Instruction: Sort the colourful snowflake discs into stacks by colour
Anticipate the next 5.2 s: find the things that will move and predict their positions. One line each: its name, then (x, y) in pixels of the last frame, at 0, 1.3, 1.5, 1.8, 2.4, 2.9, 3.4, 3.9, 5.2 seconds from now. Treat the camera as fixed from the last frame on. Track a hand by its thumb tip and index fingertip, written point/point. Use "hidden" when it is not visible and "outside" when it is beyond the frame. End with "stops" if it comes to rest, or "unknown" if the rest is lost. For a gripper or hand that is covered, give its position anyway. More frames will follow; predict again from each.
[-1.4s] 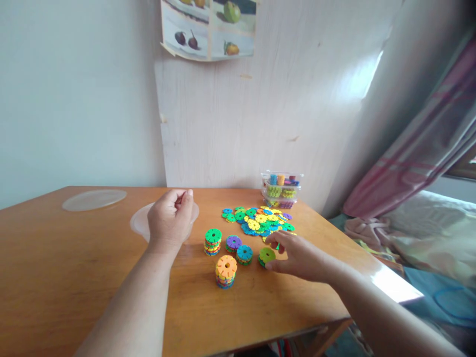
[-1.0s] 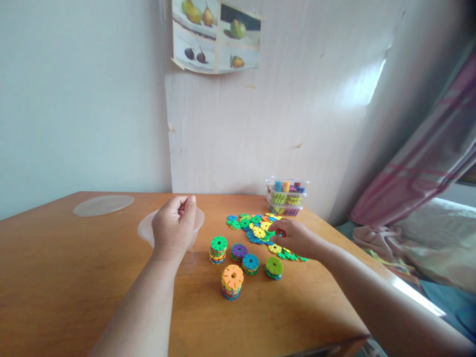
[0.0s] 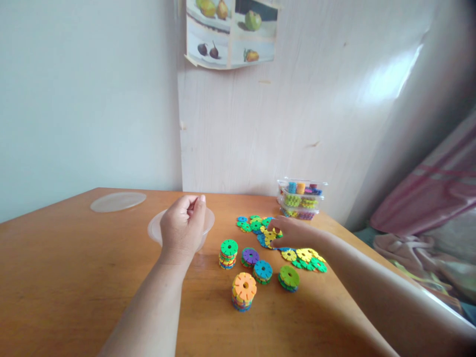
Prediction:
yellow snowflake disc: (269, 238) (244, 244) (244, 244) hidden hidden hidden hidden hidden hidden
green snowflake disc: hidden (249, 223) (246, 234) (244, 243) (244, 243) hidden hidden hidden hidden
green snowflake disc: hidden hidden hidden hidden hidden (242, 225) (242, 225) (241, 229) (244, 240)
right hand: (273, 245)/(269, 234) (247, 232)/(246, 225) (246, 244)/(242, 236) (252, 237)/(245, 231) (252, 241)/(247, 233) (242, 220)/(248, 221) (241, 224)/(244, 223) (243, 235)/(241, 227) (246, 235)/(246, 227)

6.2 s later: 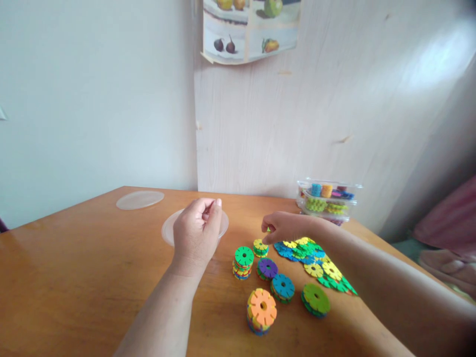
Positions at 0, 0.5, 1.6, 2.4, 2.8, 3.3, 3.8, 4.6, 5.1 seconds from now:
yellow snowflake disc: hidden (288, 240) (260, 245) (261, 246) hidden hidden hidden hidden hidden
yellow snowflake disc: hidden hidden hidden (296, 237) (262, 241) (262, 244) (262, 244) hidden hidden
green snowflake disc: hidden hidden hidden hidden hidden (283, 228) (280, 227) (263, 244) (263, 244)
right hand: (266, 244)/(265, 233) (295, 251)/(283, 238) (265, 260)/(259, 241) (300, 247)/(299, 236) (266, 252)/(267, 239) (292, 232)/(286, 223) (284, 232)/(284, 226) (268, 229)/(272, 224) (264, 237)/(264, 230)

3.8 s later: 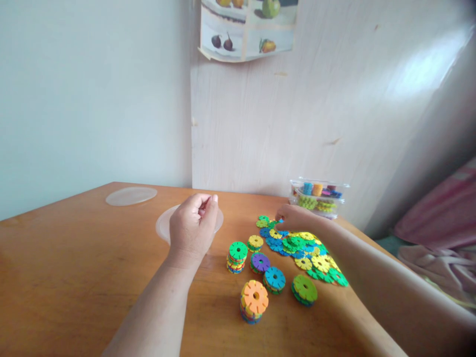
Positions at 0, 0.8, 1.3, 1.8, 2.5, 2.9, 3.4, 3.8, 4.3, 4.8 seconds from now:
green snowflake disc: (273, 224) (256, 241) (256, 241) hidden hidden hidden hidden hidden hidden hidden
lime green snowflake disc: (261, 224) (261, 224) (257, 227) (254, 240) (254, 240) (254, 240) (254, 240) (254, 240) (254, 240) hidden
blue snowflake disc: hidden hidden hidden hidden hidden hidden hidden (297, 225) (277, 223) (254, 238)
right hand: (277, 228)/(277, 223) (261, 227)/(265, 221) (257, 234)/(257, 227) (261, 248)/(258, 238) (288, 229)/(282, 223) unknown

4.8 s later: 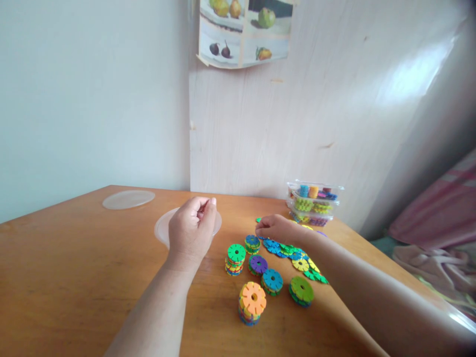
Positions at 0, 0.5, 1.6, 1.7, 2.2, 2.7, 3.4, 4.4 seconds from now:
green snowflake disc: hidden hidden hidden hidden hidden (290, 233) (254, 239) (254, 239)
right hand: (257, 235)/(258, 237) (250, 249)/(246, 238) (257, 244)/(257, 235) (253, 247)/(254, 238) (296, 240)/(294, 236) (285, 241)/(284, 234) (285, 220)/(283, 218) (299, 244)/(297, 238)

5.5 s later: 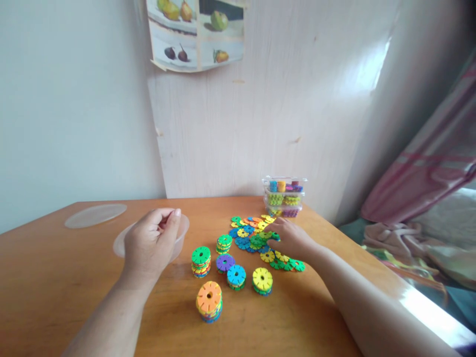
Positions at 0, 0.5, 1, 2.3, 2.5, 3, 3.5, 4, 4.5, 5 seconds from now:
lime green snowflake disc: (266, 235) (249, 246) (224, 262) stops
lime green snowflake disc: hidden hidden hidden (277, 227) (277, 228) (241, 271) (240, 276) (240, 276) (240, 276) hidden
yellow snowflake disc: hidden hidden hidden hidden hidden hidden (259, 232) (260, 229) (241, 267) (240, 272)
right hand: (272, 242)/(265, 234) (253, 240)/(255, 243) (231, 253)/(234, 254) (269, 232)/(276, 234) (273, 233)/(276, 233) (244, 282)/(238, 266) (260, 242)/(258, 233) (258, 233)/(264, 231) (244, 277)/(238, 265) (265, 238)/(264, 232)

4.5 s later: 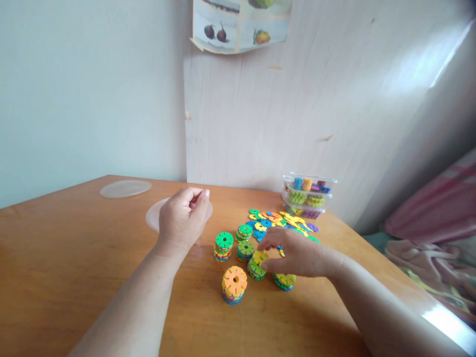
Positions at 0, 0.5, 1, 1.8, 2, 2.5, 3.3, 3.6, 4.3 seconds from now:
green snowflake disc: hidden hidden hidden hidden hidden (276, 238) (276, 228) (250, 243) (246, 246)
right hand: (266, 267)/(258, 255) (284, 233)/(283, 228) (297, 227)/(295, 226) (261, 270)/(259, 252) (275, 237)/(277, 235) (283, 238)/(283, 238) (279, 224)/(282, 229) (256, 242)/(257, 244) (274, 241)/(272, 239)

